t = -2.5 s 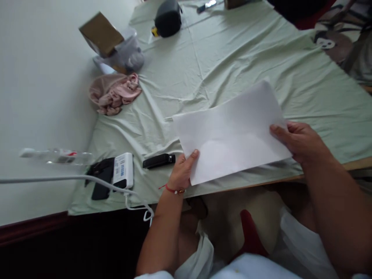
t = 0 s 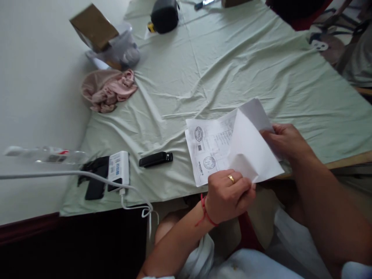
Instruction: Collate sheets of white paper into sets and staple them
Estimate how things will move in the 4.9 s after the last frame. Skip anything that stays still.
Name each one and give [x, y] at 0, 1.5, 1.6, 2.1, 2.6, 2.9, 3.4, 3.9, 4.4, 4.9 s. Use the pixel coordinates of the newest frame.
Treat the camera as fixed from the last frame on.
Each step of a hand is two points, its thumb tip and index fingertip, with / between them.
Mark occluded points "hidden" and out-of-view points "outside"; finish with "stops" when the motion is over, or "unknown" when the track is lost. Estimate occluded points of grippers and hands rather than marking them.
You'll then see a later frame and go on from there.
stack of white paper sheets: [231, 145] [235, 144] [235, 143] [238, 123] [234, 122] [230, 121] [235, 116] [235, 115] [234, 118] [228, 118]
left hand: [253, 184]/[250, 197] [203, 151]/[194, 139] [202, 149]/[188, 135] [197, 142]/[192, 138] [201, 148]/[196, 141] [201, 146]/[197, 144] [200, 149]/[197, 145] [201, 151]/[194, 169] [201, 157]/[192, 172] [196, 152]/[191, 168]
right hand: [259, 134]/[258, 137] [260, 134]/[260, 135] [260, 133]/[261, 134] [272, 122]/[276, 119] [258, 133]/[264, 125] [263, 126]/[265, 131] [263, 124]/[268, 126] [262, 122]/[269, 124] [260, 122]/[269, 125] [254, 134]/[258, 130]

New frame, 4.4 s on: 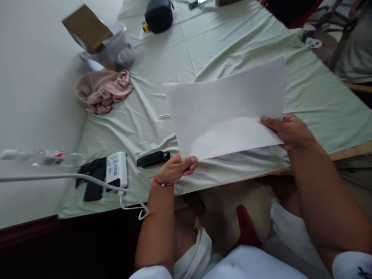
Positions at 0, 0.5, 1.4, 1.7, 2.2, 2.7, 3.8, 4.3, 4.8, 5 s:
stack of white paper sheets: [229, 115] [223, 116] [220, 117] [216, 120] [202, 131] [200, 128] [211, 122] [211, 120] [216, 113] [212, 117]
left hand: [198, 155]/[189, 170] [192, 150]/[188, 166] [178, 154]/[177, 163] [132, 154]/[142, 157] [149, 149]/[151, 142] [152, 150]/[154, 142] [216, 179]/[230, 176] unknown
right hand: [255, 119]/[263, 122] [249, 131]/[253, 127] [243, 130]/[251, 126] [235, 134]/[242, 130] [220, 139]/[228, 139] [219, 138]/[226, 138] [231, 133]/[234, 135] [231, 133]/[235, 135] [237, 132]/[241, 134] [241, 127]/[247, 128]

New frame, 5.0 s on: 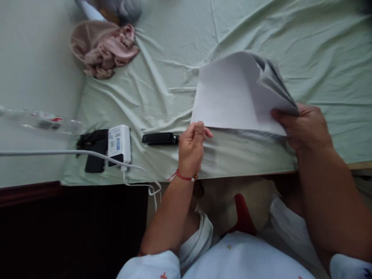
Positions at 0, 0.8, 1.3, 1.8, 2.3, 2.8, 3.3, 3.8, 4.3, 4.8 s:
stack of white paper sheets: [239, 95] [250, 107] [252, 99] [256, 97] [258, 100] [256, 121] [258, 96] [253, 107] [252, 117] [250, 97]
left hand: [202, 116]/[209, 135] [202, 124]/[202, 124] [204, 125]/[198, 127] [207, 126]/[200, 134] [200, 120]/[200, 121] unknown
right hand: [270, 114]/[278, 116] [281, 121]/[287, 112] [286, 106]/[293, 106] [287, 105]/[297, 108] [292, 110]/[299, 107] [288, 121]/[298, 108] [289, 116]/[297, 107] [281, 121]/[288, 107] [276, 123]/[287, 115] [287, 108]/[291, 113]

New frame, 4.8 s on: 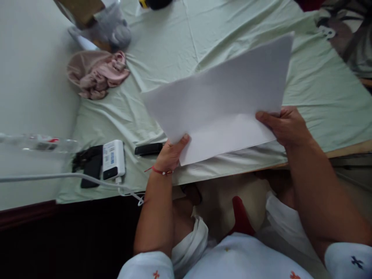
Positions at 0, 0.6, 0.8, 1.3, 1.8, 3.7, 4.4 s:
stack of white paper sheets: [224, 107] [228, 101] [224, 104] [212, 95] [209, 91] [231, 114] [219, 108]
left hand: [190, 135]/[189, 133] [202, 152]/[189, 158] [200, 152]/[189, 157] [196, 143]/[185, 143] [195, 143]/[182, 139] [190, 145]/[181, 137] [188, 137]/[182, 136]
right hand: [254, 114]/[259, 117] [258, 110]/[262, 109] [255, 114]/[259, 114] [252, 117]/[261, 127] [252, 118]/[259, 126] [245, 129]/[253, 120] [250, 119]/[253, 119]

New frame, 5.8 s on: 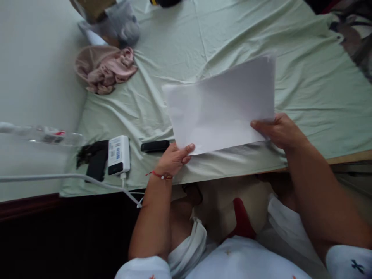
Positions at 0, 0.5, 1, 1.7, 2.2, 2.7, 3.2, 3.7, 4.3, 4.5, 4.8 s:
stack of white paper sheets: [222, 109] [226, 101] [219, 111] [211, 113] [209, 116] [227, 99] [231, 109] [223, 118] [235, 115] [234, 118] [233, 119]
left hand: [199, 145]/[193, 146] [182, 138]/[176, 143] [138, 139]/[141, 139] [156, 137]/[156, 130] [160, 138]/[158, 131] [167, 134]/[175, 136] [173, 121]/[185, 129] [197, 128]/[192, 137] [194, 132]/[188, 133] [190, 134]/[190, 139] [188, 136]/[190, 142]
right hand: [248, 124]/[256, 129] [249, 117]/[261, 121] [238, 125]/[251, 130] [229, 125]/[241, 132] [230, 127]/[237, 132] [246, 118]/[252, 116] [255, 120]/[260, 114] [261, 116]/[266, 116] [265, 116]/[266, 113] [263, 117]/[265, 115] [261, 117]/[263, 117]

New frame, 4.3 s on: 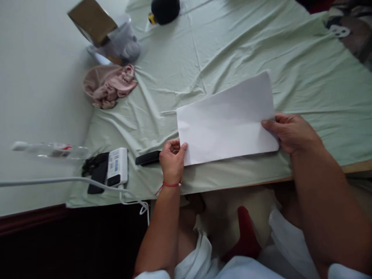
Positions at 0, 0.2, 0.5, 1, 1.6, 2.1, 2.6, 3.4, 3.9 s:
stack of white paper sheets: [228, 124] [228, 126] [228, 127] [228, 120] [231, 114] [233, 108] [233, 111] [235, 108] [237, 107]
left hand: [188, 142]/[182, 143] [185, 144]/[185, 149] [184, 146]/[185, 152] [182, 136]/[182, 140] [190, 138]/[183, 147] [186, 133]/[181, 147] [186, 135]/[180, 143] [186, 134]/[186, 141] [185, 134]/[187, 138]
right hand: [259, 123]/[260, 120] [258, 124]/[260, 122] [256, 124]/[258, 124] [262, 122]/[264, 117] [263, 117]/[265, 113] [265, 115]/[268, 109] [263, 117]/[267, 111] [266, 116]/[269, 110] [266, 114]/[272, 111]

